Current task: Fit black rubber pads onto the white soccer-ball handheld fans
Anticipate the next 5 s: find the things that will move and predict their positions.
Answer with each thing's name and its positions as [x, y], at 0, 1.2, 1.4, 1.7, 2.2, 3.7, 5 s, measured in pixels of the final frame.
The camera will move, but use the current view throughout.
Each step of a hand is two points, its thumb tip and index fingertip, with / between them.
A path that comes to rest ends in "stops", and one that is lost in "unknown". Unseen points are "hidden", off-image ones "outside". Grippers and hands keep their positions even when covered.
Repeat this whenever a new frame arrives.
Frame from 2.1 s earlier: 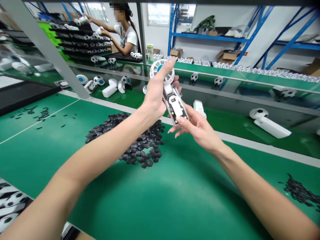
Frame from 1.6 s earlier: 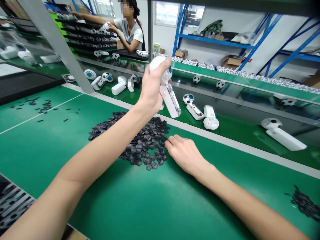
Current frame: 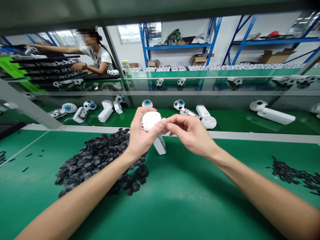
white soccer-ball handheld fan: [155, 131] [156, 131] [155, 131] [154, 131] [153, 132] [154, 140] [160, 150]
black pentagon rubber pad: [164, 123] [161, 125] [162, 126] [156, 126] hidden hidden hidden
left hand: [166, 118]/[155, 113] [164, 117]/[157, 113] [166, 120]/[156, 112] [169, 125]/[155, 115] [166, 123]/[157, 115] [153, 106]/[152, 112] [157, 106]/[157, 120]
right hand: [161, 123]/[161, 130] [157, 127]/[161, 127] [160, 127]/[161, 129] [161, 128]/[158, 131] [161, 130]/[165, 136] [156, 140]/[155, 136] [157, 134]/[159, 136]

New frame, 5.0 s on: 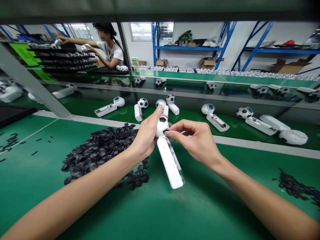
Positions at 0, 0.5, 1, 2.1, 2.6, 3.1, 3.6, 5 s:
white soccer-ball handheld fan: [167, 148] [167, 153] [164, 152] [157, 124] [156, 127] [155, 127] [159, 133] [158, 124]
black pentagon rubber pad: hidden hidden hidden [147, 180] [170, 132] [172, 125] [165, 136] hidden
left hand: [169, 105]/[166, 119] [171, 105]/[168, 123] [176, 105]/[171, 125] [172, 111]/[166, 111] [163, 106]/[163, 112] [154, 109]/[164, 123] [156, 120]/[168, 129] [156, 94]/[158, 111]
right hand: [166, 133]/[167, 134] [162, 137]/[173, 137] [159, 139]/[182, 132] [148, 183]/[150, 184] [163, 135]/[167, 129] [163, 129]/[170, 128] [156, 140]/[169, 142] [145, 178]/[149, 176]

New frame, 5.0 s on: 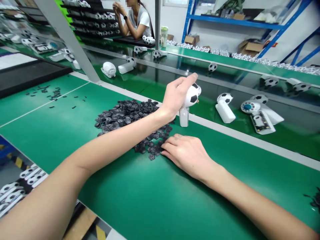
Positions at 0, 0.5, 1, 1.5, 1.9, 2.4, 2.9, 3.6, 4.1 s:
white soccer-ball handheld fan: [189, 103] [189, 104] [190, 104] [190, 103] [191, 101] [210, 77] [229, 66] [226, 71] [226, 69]
black pentagon rubber pad: hidden hidden hidden [188, 127] [218, 108] [235, 99] [231, 101] [226, 104] [223, 105]
left hand: [201, 64]/[193, 88] [200, 74]/[196, 91] [201, 74]/[196, 93] [207, 75]/[186, 100] [208, 78]/[190, 103] [206, 81]/[209, 73] [231, 85]/[219, 90] [221, 87]/[217, 93] [218, 89]/[219, 93]
right hand: [162, 151]/[165, 150] [165, 149]/[166, 151] [167, 147]/[167, 153] [192, 129]/[187, 131] [218, 109]/[218, 115] [235, 95]/[236, 106] [230, 100]/[227, 109] [222, 107]/[224, 112] [218, 106]/[226, 114]

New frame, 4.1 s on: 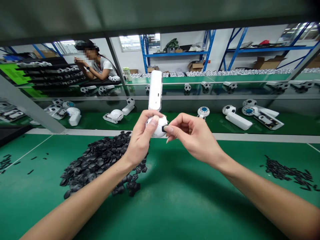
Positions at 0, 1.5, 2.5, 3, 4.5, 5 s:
white soccer-ball handheld fan: [157, 105] [152, 106] [141, 102] [138, 97] [168, 116] [162, 110]
left hand: [156, 119]/[162, 119] [168, 125]/[157, 120] [140, 99]/[141, 100] [145, 109]/[140, 101] [159, 130]/[154, 121] [152, 122]/[153, 116]
right hand: [159, 131]/[169, 133] [161, 129]/[161, 134] [143, 190]/[144, 187] [142, 185]/[142, 192] [148, 145]/[157, 136] [144, 137]/[158, 135]

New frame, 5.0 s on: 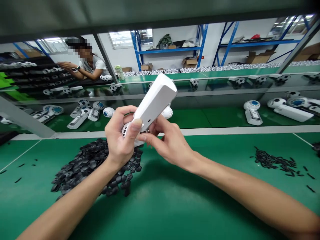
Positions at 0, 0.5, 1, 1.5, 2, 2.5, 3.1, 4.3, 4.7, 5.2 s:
white soccer-ball handheld fan: [151, 109] [137, 111] [145, 113] [156, 115] [173, 119] stops
white soccer-ball handheld fan: [167, 112] [167, 116] [158, 118] [140, 134] [124, 112] [124, 117] [143, 129] [147, 139] [148, 137] [143, 129]
black pentagon rubber pad: hidden hidden hidden hidden hidden [132, 184] [157, 136] [156, 131] hidden hidden
left hand: [138, 122]/[141, 116] [144, 108]/[136, 108] [159, 91]/[161, 105] unknown
right hand: [133, 138]/[149, 134] [168, 116]/[174, 105] [161, 124]/[158, 108] [140, 127]/[144, 106] [132, 186]/[132, 184] [134, 184]/[134, 188] [158, 135]/[158, 135] [154, 133]/[156, 134] [142, 159]/[149, 167] [133, 198]/[134, 194]

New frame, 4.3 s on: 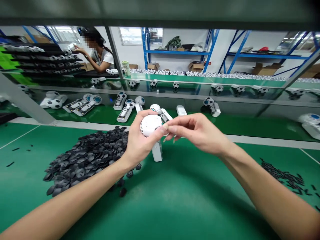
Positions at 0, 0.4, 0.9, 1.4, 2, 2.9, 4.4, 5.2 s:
white soccer-ball handheld fan: [154, 135] [153, 133] [148, 125] [146, 126] [153, 142] [150, 152] [150, 122] [147, 127]
black pentagon rubber pad: hidden hidden [126, 194] [139, 165] [155, 127] hidden hidden hidden
left hand: [169, 126]/[157, 117] [169, 123]/[158, 115] [162, 117]/[152, 110] [160, 115]/[152, 109] [150, 103]/[150, 116] [160, 112]/[154, 123] [164, 116]/[155, 110] [149, 106]/[149, 115]
right hand: [162, 129]/[163, 131] [147, 155]/[153, 165] [129, 196]/[130, 192] [119, 192]/[125, 197] [153, 128]/[159, 127] [148, 139]/[164, 132] [134, 174]/[134, 174] [157, 140]/[148, 138]

